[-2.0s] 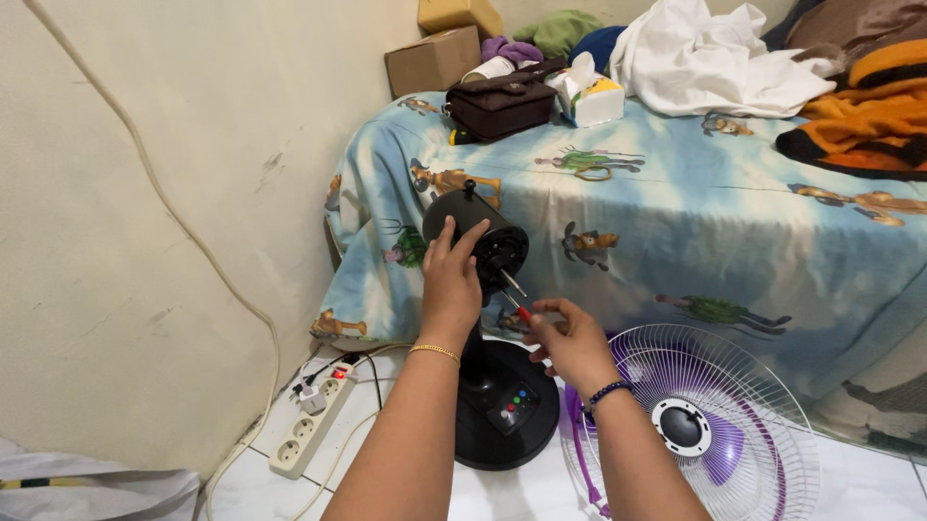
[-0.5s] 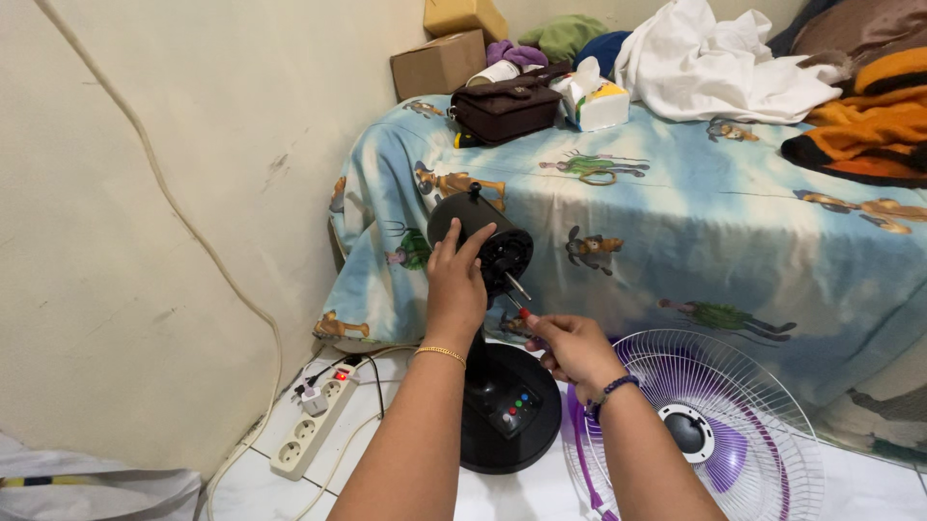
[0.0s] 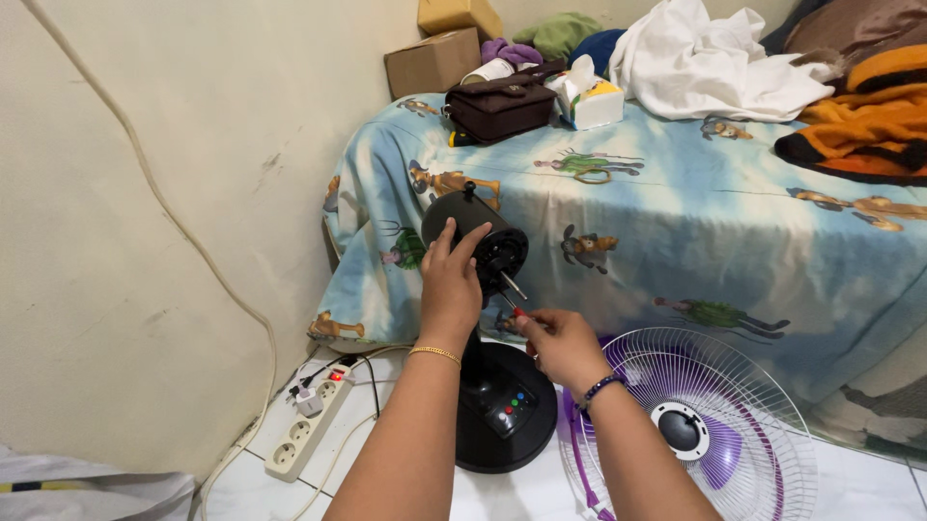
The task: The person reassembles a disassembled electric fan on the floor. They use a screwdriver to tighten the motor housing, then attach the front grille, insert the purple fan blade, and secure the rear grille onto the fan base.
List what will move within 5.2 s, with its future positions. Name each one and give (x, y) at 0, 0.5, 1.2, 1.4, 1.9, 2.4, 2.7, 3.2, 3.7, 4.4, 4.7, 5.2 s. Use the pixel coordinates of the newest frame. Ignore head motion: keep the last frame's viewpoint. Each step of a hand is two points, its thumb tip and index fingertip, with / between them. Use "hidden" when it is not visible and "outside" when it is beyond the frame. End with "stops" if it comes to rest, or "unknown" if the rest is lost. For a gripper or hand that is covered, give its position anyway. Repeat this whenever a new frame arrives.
red-handled screwdriver: (517, 313) (521, 311) (575, 328) (720, 429) outside outside outside outside hidden hidden hidden hidden
white wire grille with black center cap: (685, 428) (685, 428) (685, 428) (685, 428) (698, 425) (689, 427) (687, 442) (679, 489) (651, 504) (659, 506) (652, 504) (703, 456)
purple fan blade: (687, 436) (687, 436) (687, 436) (687, 436) (664, 427) (658, 427) (656, 440) (674, 476) (641, 509) (651, 512) (648, 514) (693, 483)
thin purple rim ring: (668, 444) (668, 444) (668, 444) (668, 444) (680, 440) (678, 440) (675, 454) (675, 484) (645, 498) (660, 497) (654, 501) (711, 461)
left hand: (472, 263)/(486, 226) (474, 263)/(487, 226) (477, 267)/(474, 225) (471, 309)/(433, 291) (604, 451)/(569, 420) (602, 478)/(583, 450) (597, 486)/(589, 445) (566, 491)/(565, 452) (534, 505)/(528, 462) outside/(543, 496) outside/(540, 499) (567, 482)/(572, 449)
right hand: (520, 320)/(517, 327) (525, 317)/(515, 324) (584, 341)/(573, 345) (714, 432)/(715, 424) outside outside outside outside (751, 505)/(743, 500) (798, 463)/(758, 504) (783, 475)/(750, 511) (859, 484)/(835, 500)

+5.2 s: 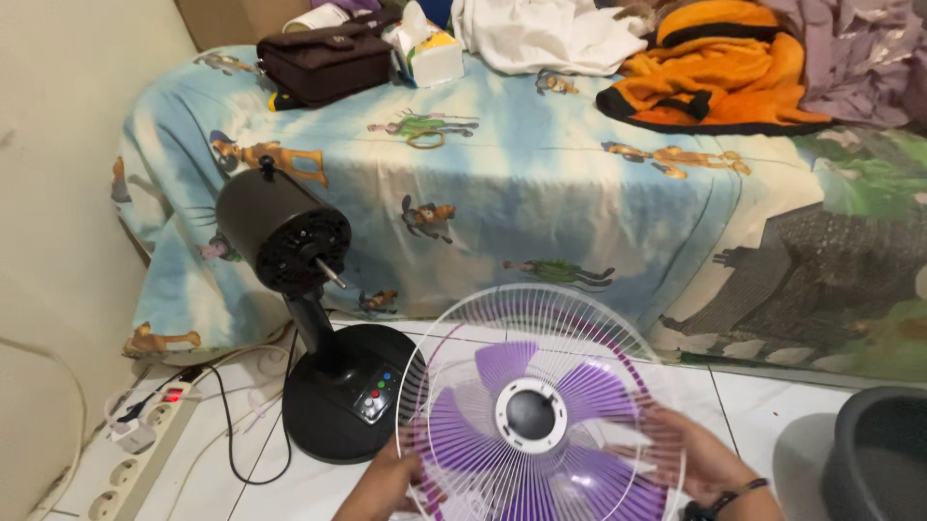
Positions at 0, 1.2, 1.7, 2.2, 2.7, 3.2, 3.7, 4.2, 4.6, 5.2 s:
white wire grille with black center cap: (532, 414) (611, 258) (583, 412) (581, 405) (583, 400) (562, 411) (494, 406) stops
white wire grille with open slotted hub: hidden (499, 487) (499, 487) (499, 487) (443, 480) (351, 500) (383, 432) (357, 297) (328, 283) (319, 271)
purple fan blade: (533, 436) (635, 274) (597, 432) (592, 435) (586, 428) (573, 429) (581, 426) (578, 416) stops
thin purple rim ring: (533, 420) (652, 297) (601, 442) (598, 448) (596, 439) (584, 438) (584, 435) (568, 426) stops
left hand: (418, 465)/(427, 428) (481, 298)/(496, 300) (483, 432)/(496, 433) (418, 479)/(378, 461) (366, 424)/(365, 414) (300, 435)/(302, 390) (235, 353)/(248, 306) (177, 286)/(182, 234) (161, 291)/(170, 231) (165, 283)/(164, 225)
right hand: (654, 407)/(642, 422) (747, 256)/(720, 232) (682, 405)/(667, 388) (684, 424)/(663, 403) (685, 430)/(662, 405) (655, 427)/(642, 425) (608, 400)/(636, 394) (498, 283)/(499, 266) (468, 280)/(464, 274) (449, 257)/(446, 253)

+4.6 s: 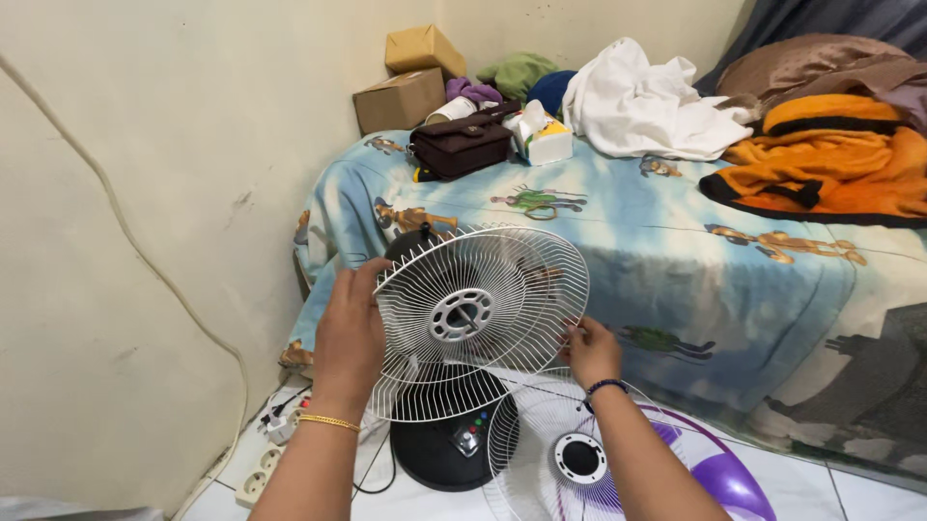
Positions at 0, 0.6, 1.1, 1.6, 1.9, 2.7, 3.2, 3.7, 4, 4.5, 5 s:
white wire grille with open slotted hub: (461, 314) (450, 304) (449, 304) (447, 301) (451, 300) (453, 296) (450, 298) (458, 299) stops
left hand: (370, 303)/(383, 263) (366, 298)/(373, 258) (383, 305)/(385, 261) (380, 311)/(380, 266) (385, 305)/(379, 264) (392, 314)/(391, 255) (401, 300)/(381, 250) (595, 400)/(613, 370) (683, 506)/(729, 490) (688, 520)/(731, 500) (657, 473)/(689, 440)
right hand: (570, 328)/(566, 323) (553, 305)/(550, 302) (534, 305)/(556, 284) (510, 315)/(539, 296) (497, 311)/(513, 286) (503, 322)/(502, 301) (496, 318)/(495, 299) (616, 359)/(615, 356) (789, 497)/(785, 486) outside outside/(813, 517)

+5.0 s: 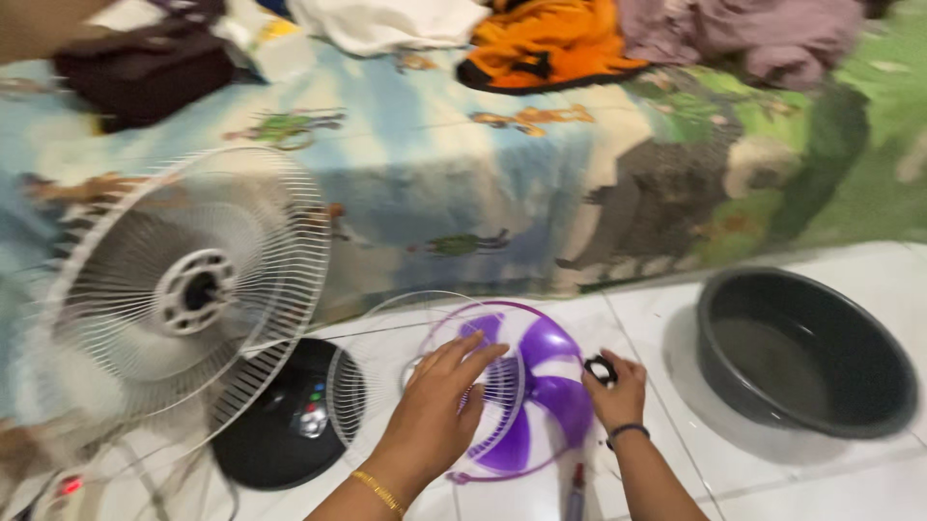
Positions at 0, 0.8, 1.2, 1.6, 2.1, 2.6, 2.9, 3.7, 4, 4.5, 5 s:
black plastic lock nut: (600, 370) (37, 395) outside outside outside outside outside outside outside outside outside
left hand: (479, 388)/(498, 344) (167, 300)/(140, 250) (51, 338)/(3, 266) (43, 346)/outside (46, 346)/(2, 277) (49, 348)/(4, 277) stops
right hand: (582, 374)/(602, 346) (252, 333)/(262, 273) (204, 328)/(222, 273) (184, 317)/(202, 263) (172, 312)/(203, 259) (177, 318)/(194, 265) (178, 315)/(205, 260) (180, 300)/(227, 258) (169, 316)/(206, 256) (179, 315)/(212, 261) (166, 314)/(215, 252)

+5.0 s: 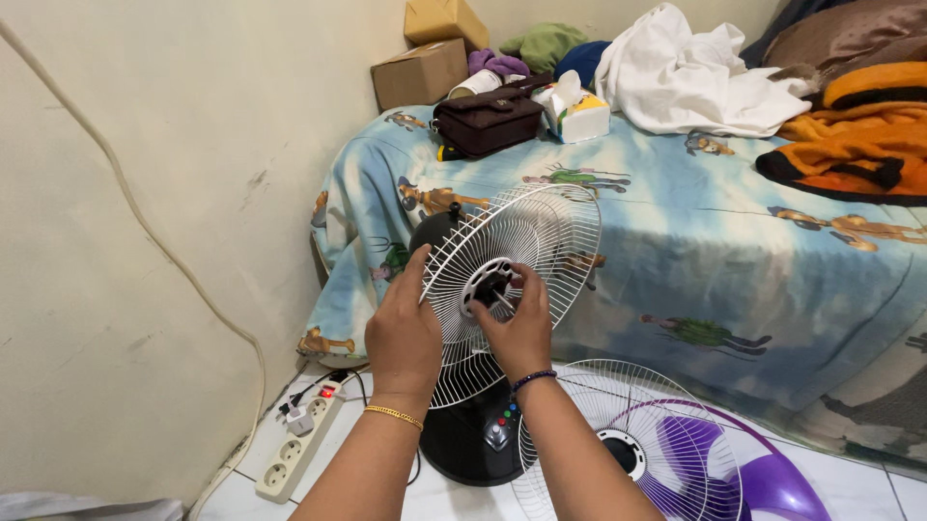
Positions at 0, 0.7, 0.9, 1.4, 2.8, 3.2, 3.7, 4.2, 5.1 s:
left hand: (421, 301)/(422, 246) (420, 301)/(421, 246) (420, 300)/(421, 244) (421, 301)/(423, 245) (413, 311)/(414, 252) (414, 314)/(415, 256) (412, 316)/(414, 260) (425, 301)/(429, 241) (425, 289)/(440, 229)

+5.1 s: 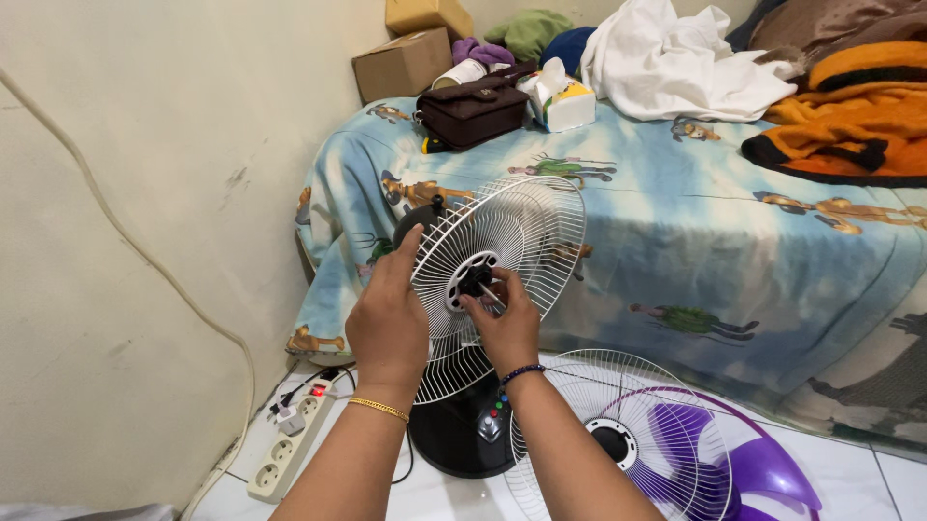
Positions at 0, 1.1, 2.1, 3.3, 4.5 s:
left hand: (403, 288)/(415, 227) (396, 313)/(398, 250) (398, 303)/(409, 239) (413, 299)/(410, 242) (411, 302)/(413, 248)
right hand: (462, 298)/(489, 272) (465, 283)/(488, 288) (460, 290)/(489, 268) (464, 282)/(490, 283) (486, 259)/(473, 294)

